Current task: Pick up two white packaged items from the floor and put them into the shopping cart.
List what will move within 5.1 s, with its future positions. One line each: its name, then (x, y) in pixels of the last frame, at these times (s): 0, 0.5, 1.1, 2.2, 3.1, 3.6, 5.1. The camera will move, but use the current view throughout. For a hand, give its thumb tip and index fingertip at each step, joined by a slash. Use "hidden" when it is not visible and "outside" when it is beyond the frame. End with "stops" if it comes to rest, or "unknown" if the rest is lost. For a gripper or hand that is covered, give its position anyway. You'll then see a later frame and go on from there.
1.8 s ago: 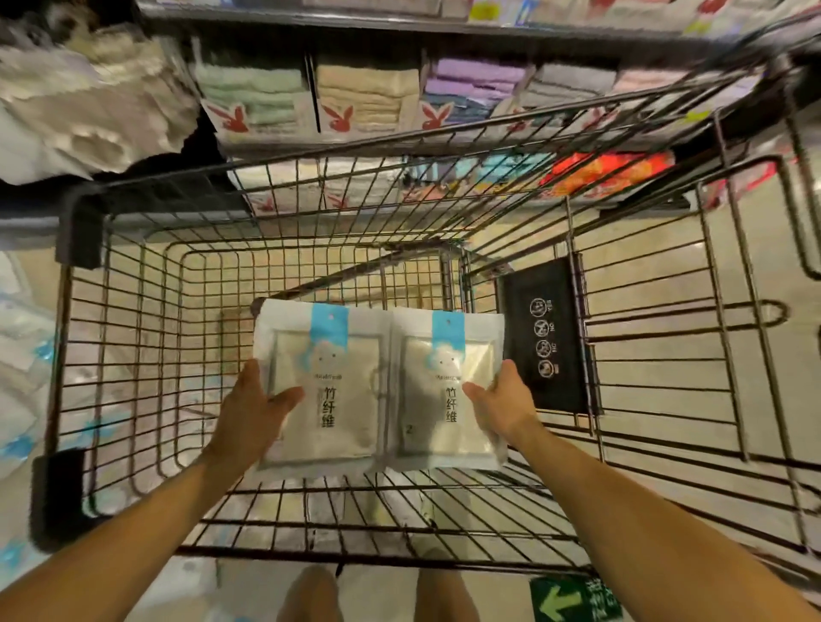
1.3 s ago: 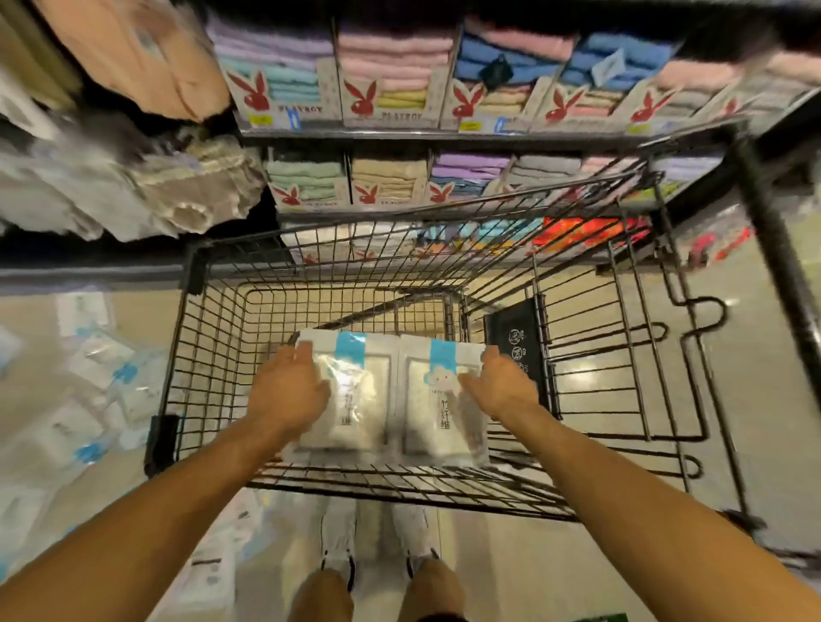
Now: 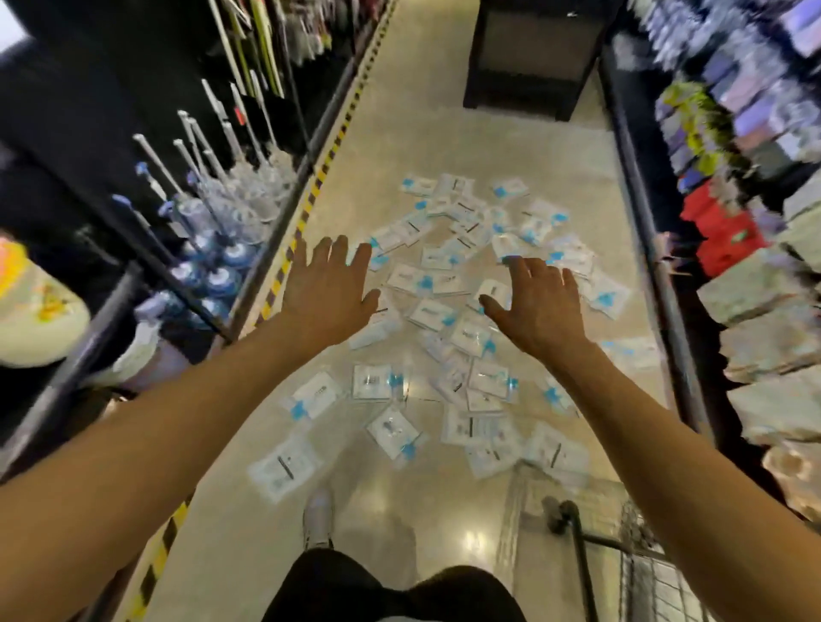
white packet with blue tab: (285, 468) (285, 468) (285, 468) (294, 361) (488, 282) outside outside
white packet with blue tab: (395, 433) (395, 433) (395, 433) (389, 364) (643, 449) outside outside
left hand: (376, 290)/(359, 241) (301, 332)/(297, 303) (279, 465)/(283, 443) (286, 350)/(288, 339) (487, 257)/(512, 227) outside outside
right hand: (482, 296)/(507, 260) (370, 319)/(385, 301) (388, 433)/(398, 419) (399, 358)/(408, 351) (691, 478)/(742, 481) outside outside

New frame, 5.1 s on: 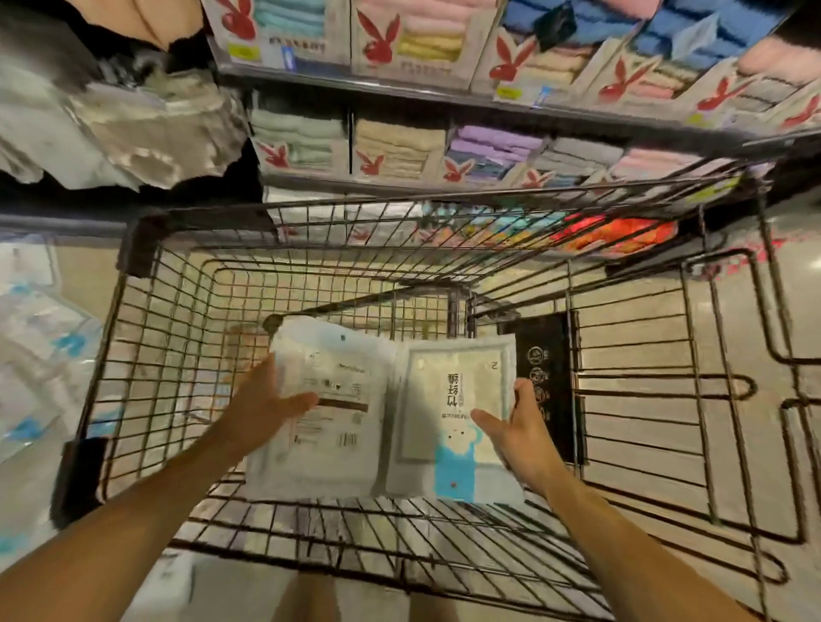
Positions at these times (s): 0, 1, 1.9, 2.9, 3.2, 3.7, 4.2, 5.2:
white packet with blue tab: (327, 410) (322, 388) stops
white packet with blue tab: (455, 417) (418, 416) stops
white packet with blue tab: (70, 528) (70, 528) (70, 528) (70, 528) (70, 528) (70, 528) (63, 523) outside
white packet with blue tab: (117, 538) (117, 538) (117, 538) (117, 538) (117, 538) (117, 538) (112, 552) (83, 503)
left hand: (315, 405)/(308, 370) (332, 378)/(298, 302) unknown
right hand: (477, 417)/(497, 392) (512, 352)/(542, 315) unknown

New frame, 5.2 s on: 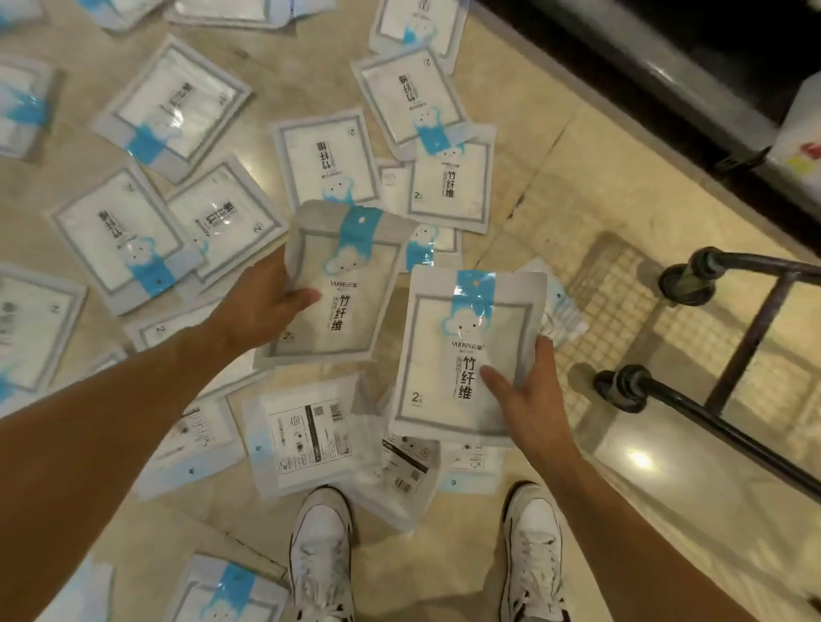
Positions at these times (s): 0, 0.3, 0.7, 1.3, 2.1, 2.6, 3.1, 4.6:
white packet with blue tab: (340, 285) (243, 233) hidden hidden hidden hidden outside outside
white packet with blue tab: (468, 357) (619, 346) hidden hidden hidden hidden outside outside
left hand: (322, 293)/(317, 265) (153, 203)/(163, 188) unknown
right hand: (487, 370)/(514, 341) (707, 367)/(735, 307) unknown

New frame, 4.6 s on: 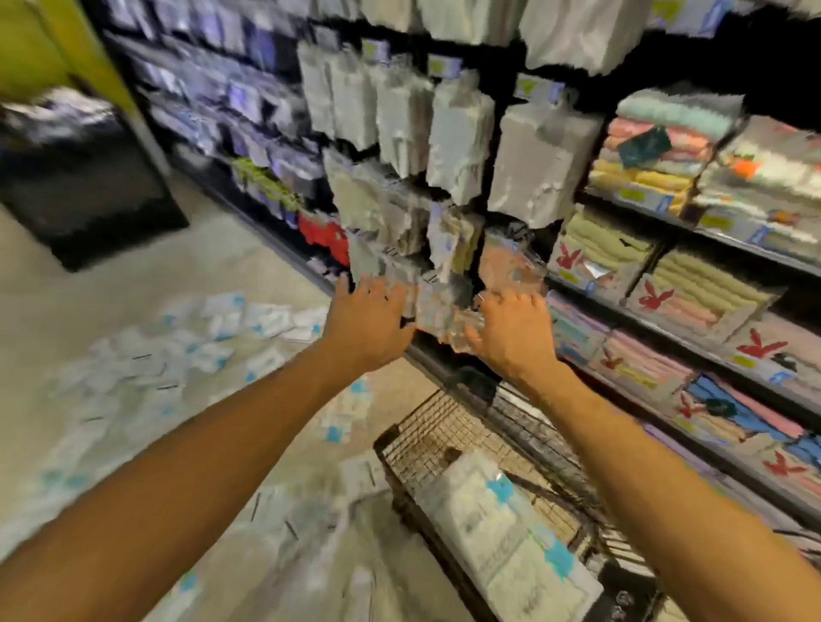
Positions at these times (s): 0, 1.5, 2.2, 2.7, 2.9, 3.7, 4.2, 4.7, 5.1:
white packet with blue tab: (254, 506) (254, 506) (254, 506) (259, 510) (258, 507) (213, 393) (193, 337) (304, 421) (396, 450)
white packet with blue tab: (310, 512) (310, 512) (310, 512) (324, 521) (324, 518) (267, 425) (249, 413) (379, 591) outside
left hand: (416, 320)/(401, 279) (166, 376)/(170, 343) (240, 492)/(257, 471) (249, 512)/(263, 484) (255, 499)/(263, 486) (203, 386)/(212, 375) (178, 323)/(195, 311) (293, 398)/(307, 387) (393, 421)/(407, 413)
right hand: (463, 328)/(482, 300) (234, 372)/(254, 355) (293, 506)/(310, 498) (322, 532)/(340, 534) (324, 528)/(330, 531) (284, 435)/(302, 425) (282, 438)/(311, 431) outside outside

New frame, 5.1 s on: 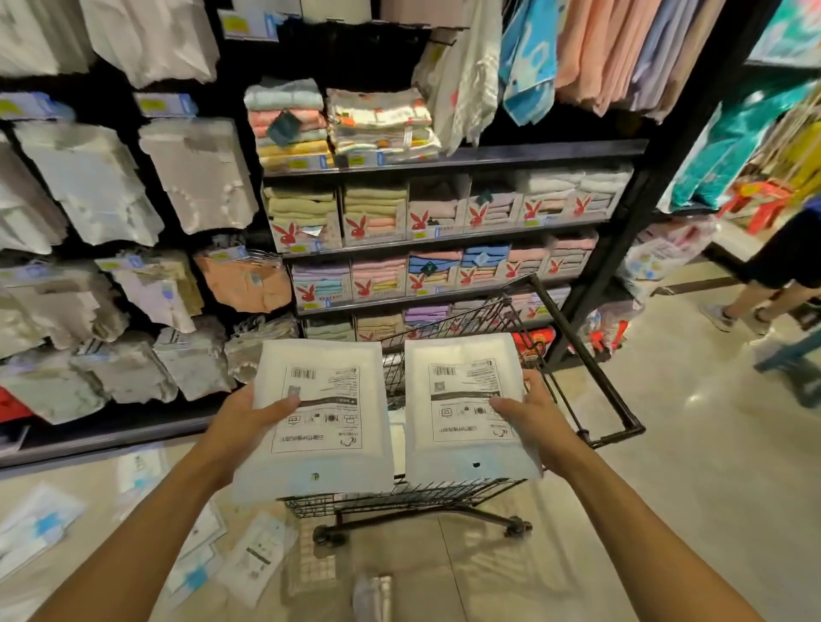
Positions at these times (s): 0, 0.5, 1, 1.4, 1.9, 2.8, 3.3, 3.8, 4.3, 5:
white packet with blue tab: (318, 418) (353, 373) (374, 438) (377, 446) (380, 447) (368, 444) (368, 444) hidden hidden hidden
white packet with blue tab: (467, 409) (456, 365) (446, 427) (443, 446) (444, 442) (443, 367) hidden hidden hidden hidden
left hand: (301, 397)/(302, 388) (343, 359)/(339, 349) (366, 428)/(362, 423) (372, 436)/(368, 427) (365, 442)/(350, 437) (274, 296)/(223, 272) outside unknown
right hand: (492, 406)/(505, 383) (474, 365)/(482, 349) (456, 415)/(465, 405) (454, 440)/(463, 424) (457, 435)/(470, 429) (294, 290)/(280, 263) outside outside outside outside

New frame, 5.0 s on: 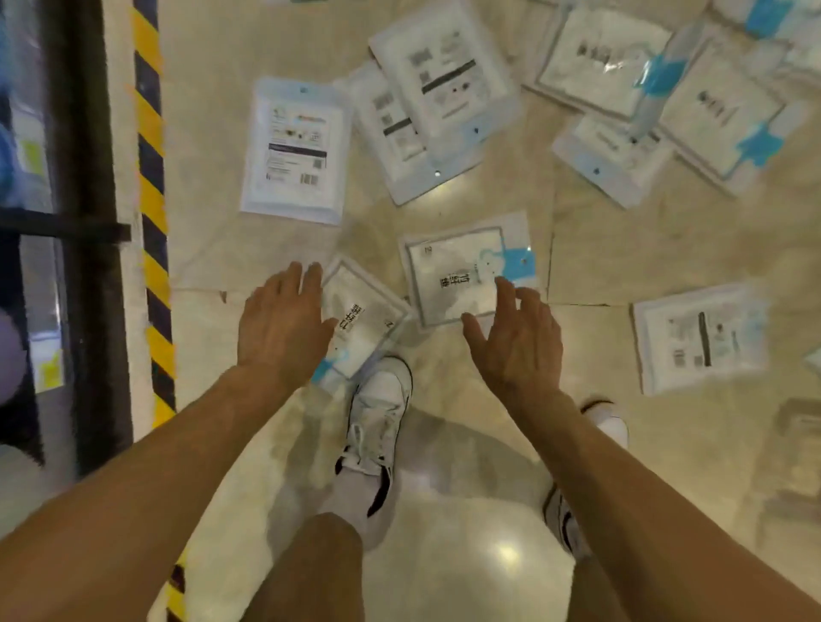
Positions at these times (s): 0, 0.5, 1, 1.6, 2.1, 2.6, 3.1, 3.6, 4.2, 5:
white packet with blue tab: (355, 321) (352, 322) (328, 268) hidden hidden hidden hidden hidden hidden outside
white packet with blue tab: (467, 272) (470, 270) (526, 279) hidden hidden hidden hidden hidden hidden outside
left hand: (332, 319)/(309, 263) (329, 318)/(302, 297) (307, 261)/(295, 247) unknown
right hand: (468, 315)/(504, 287) (454, 282)/(477, 310) (542, 306)/(566, 276) unknown

